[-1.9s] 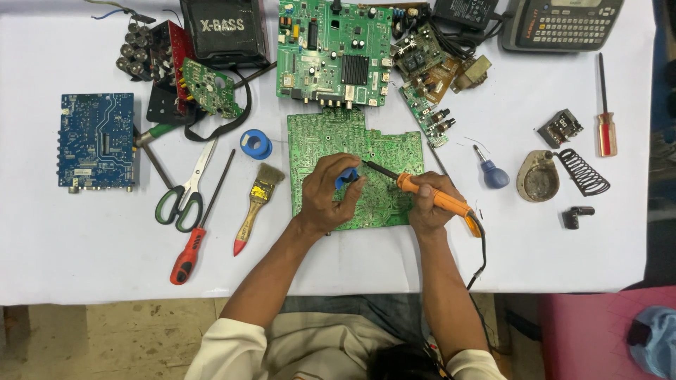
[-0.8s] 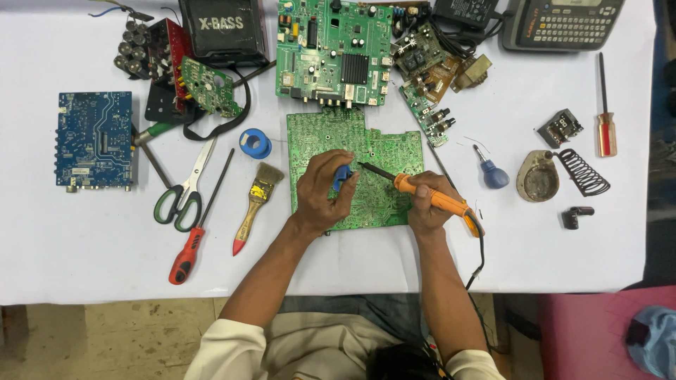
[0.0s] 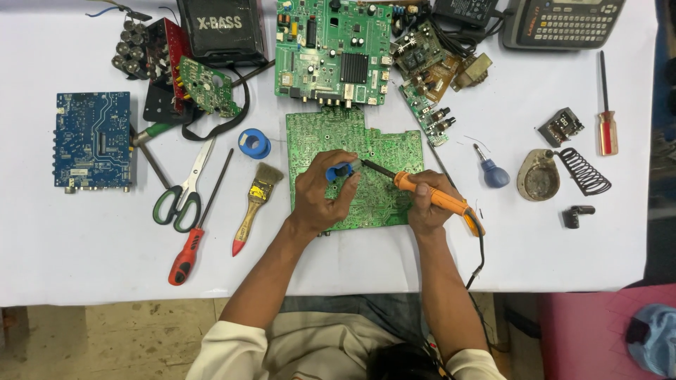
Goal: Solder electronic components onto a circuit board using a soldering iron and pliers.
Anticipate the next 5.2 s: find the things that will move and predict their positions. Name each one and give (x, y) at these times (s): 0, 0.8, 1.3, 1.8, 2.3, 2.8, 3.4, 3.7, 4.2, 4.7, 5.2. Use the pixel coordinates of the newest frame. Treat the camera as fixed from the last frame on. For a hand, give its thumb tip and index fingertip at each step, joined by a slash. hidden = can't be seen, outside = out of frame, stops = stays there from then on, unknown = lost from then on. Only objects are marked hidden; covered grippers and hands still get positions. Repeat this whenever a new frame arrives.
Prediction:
small blue solder wire spool: (339, 172) (341, 174) (344, 178) (348, 179) (346, 178) (350, 180) (346, 177) (349, 177) (344, 176) stops
right hand: (422, 180)/(409, 176) (423, 182)/(411, 182) (420, 187)/(410, 184) (419, 185)/(411, 184) (419, 187)/(410, 184) (417, 184)/(410, 182) (419, 185)/(410, 182) (417, 185)/(408, 183) (418, 189)/(409, 185) (412, 188)/(405, 185) (411, 191)/(404, 187)

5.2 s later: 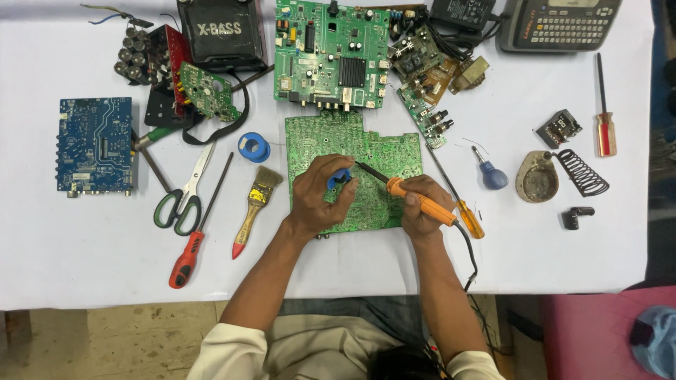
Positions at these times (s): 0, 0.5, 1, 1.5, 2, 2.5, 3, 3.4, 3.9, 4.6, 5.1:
right hand: (409, 193)/(402, 189) (407, 191)/(400, 189) (408, 191)/(401, 189) (412, 188)/(405, 184) (411, 188)/(403, 184) (411, 187)/(405, 183) (412, 186)/(405, 183) (415, 183)/(408, 181) (413, 184)/(407, 181) (423, 188)/(411, 188) (425, 190)/(412, 190)

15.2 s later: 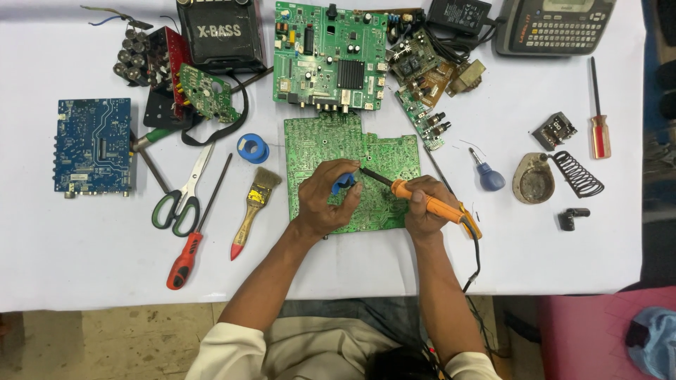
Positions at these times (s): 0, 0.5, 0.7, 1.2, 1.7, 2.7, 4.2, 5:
orange soldering iron: (411, 195) (410, 195) (410, 195) (410, 194) (410, 193) (406, 163) (314, 234) (440, 255)
small blue solder wire spool: (343, 183) (342, 183) (342, 182) (343, 182) (344, 183) (363, 192) (387, 173) (344, 159)
left hand: (360, 183)/(357, 166) (359, 182)/(357, 166) (359, 182)/(356, 166) (359, 182)/(357, 167) (360, 182)/(357, 166) (376, 198)/(372, 176) (382, 182)/(382, 158) (357, 166)/(351, 145)
right hand: (417, 190)/(409, 190) (418, 190)/(409, 190) (417, 190)/(408, 190) (416, 189)/(407, 189) (415, 187)/(407, 189) (389, 198)/(400, 173) (311, 246)/(306, 250) (432, 295)/(431, 266)

